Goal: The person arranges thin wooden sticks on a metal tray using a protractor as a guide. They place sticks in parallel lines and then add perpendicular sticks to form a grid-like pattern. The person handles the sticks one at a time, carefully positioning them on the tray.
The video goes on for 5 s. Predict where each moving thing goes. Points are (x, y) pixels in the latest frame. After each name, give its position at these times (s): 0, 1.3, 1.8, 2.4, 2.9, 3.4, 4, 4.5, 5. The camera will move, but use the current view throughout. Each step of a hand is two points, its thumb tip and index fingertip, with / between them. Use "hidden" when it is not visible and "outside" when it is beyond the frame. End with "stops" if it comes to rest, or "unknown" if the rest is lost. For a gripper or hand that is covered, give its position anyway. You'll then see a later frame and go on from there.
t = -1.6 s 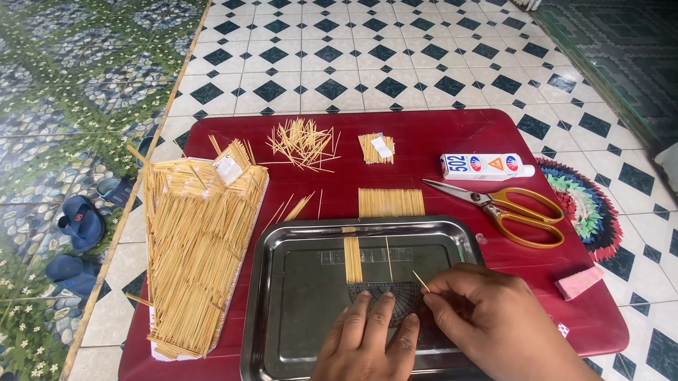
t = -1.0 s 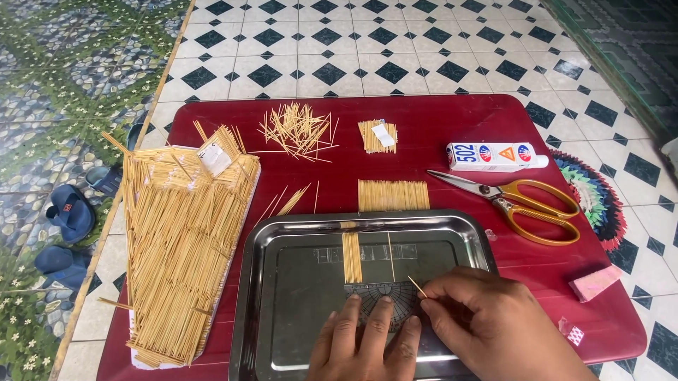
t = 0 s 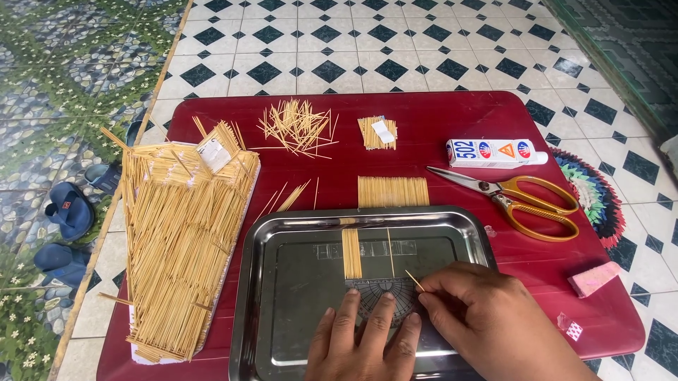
thin wooden stick: (417, 283) (423, 277) (423, 276) (419, 245) (413, 247) (409, 250) (401, 249) (370, 264) (364, 271)
right hand: (422, 303)/(419, 293) (425, 297)/(417, 280) (426, 295)/(417, 278) (418, 251)/(413, 262) (411, 261)/(410, 225) (408, 261)/(405, 229) (399, 258)/(398, 227) (375, 264)/(374, 251) (370, 270)/(369, 262)

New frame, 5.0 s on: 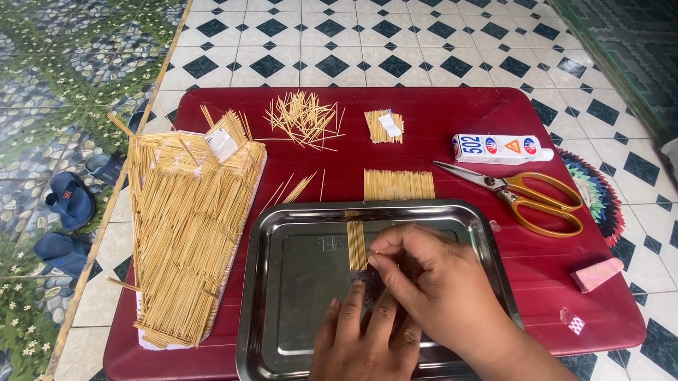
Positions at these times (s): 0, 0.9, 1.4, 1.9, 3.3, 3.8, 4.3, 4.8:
thin wooden stick: (370, 261) (368, 261) (373, 262) (383, 259) (417, 251) (411, 246) stops
left hand: (420, 330)/(415, 306) (422, 334)/(413, 305) (430, 341)/(417, 300) (433, 342)/(416, 308) outside/(417, 310) stops
right hand: (376, 261)/(375, 253) (371, 263)/(374, 257) (378, 261)/(379, 253) (389, 258)/(391, 248) (420, 251)/(416, 232) (413, 244)/(408, 222) (410, 245)/(405, 223) (408, 258)/(403, 223)

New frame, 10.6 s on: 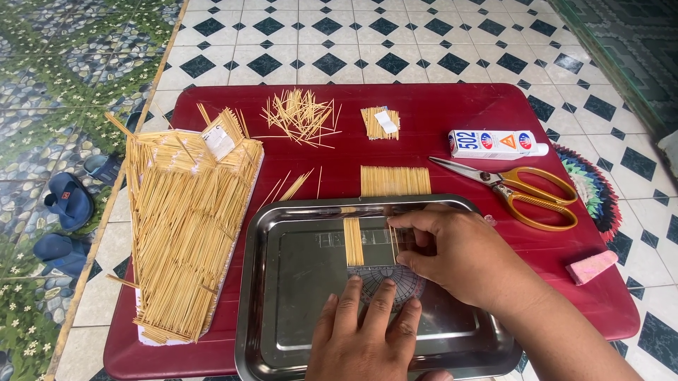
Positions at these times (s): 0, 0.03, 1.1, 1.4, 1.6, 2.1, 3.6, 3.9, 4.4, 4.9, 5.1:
right hand: (404, 258)/(388, 224) (403, 258)/(388, 224) (404, 257)/(388, 223) (403, 258)/(388, 224) (404, 258)/(388, 224) (408, 253)/(390, 219) (409, 244)/(397, 226) (402, 247)/(397, 223) stops

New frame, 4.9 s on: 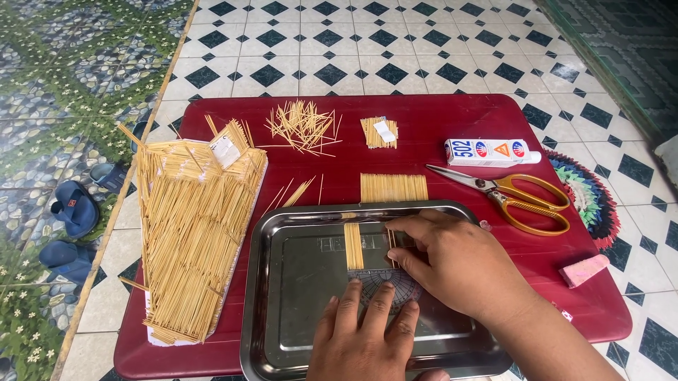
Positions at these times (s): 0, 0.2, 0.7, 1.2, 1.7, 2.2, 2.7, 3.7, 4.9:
left hand: (451, 374)/(409, 306) (451, 376)/(409, 305) (450, 375)/(408, 305) (451, 375)/(409, 305) (451, 374)/(408, 306) (451, 374)/(409, 304) (451, 375)/(409, 304) (368, 283)/(360, 259) (315, 194)/(305, 180)
right hand: (394, 253)/(390, 223) (397, 250)/(394, 224) (401, 254)/(393, 224) (398, 256)/(394, 229) (399, 256)/(393, 231) (398, 256)/(394, 230) (400, 254)/(392, 221) (457, 208)/(451, 195) (527, 214)/(511, 198)

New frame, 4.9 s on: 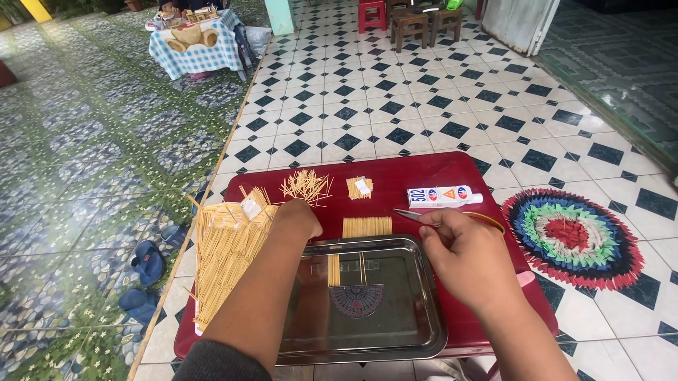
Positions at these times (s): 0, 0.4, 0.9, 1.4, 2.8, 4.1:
thin wooden stick: hidden hidden hidden (322, 243) (342, 276) (349, 282)
left hand: (311, 235)/(306, 226) (313, 233)/(305, 221) (314, 235)/(308, 230) (320, 254)/(330, 254) (346, 289)/(347, 291) (342, 289)/(342, 293)
right hand: (431, 237)/(425, 227) (438, 242)/(429, 232) (443, 249)/(434, 244) (401, 237)/(395, 229) (366, 299)/(361, 260) (366, 301)/(358, 264)

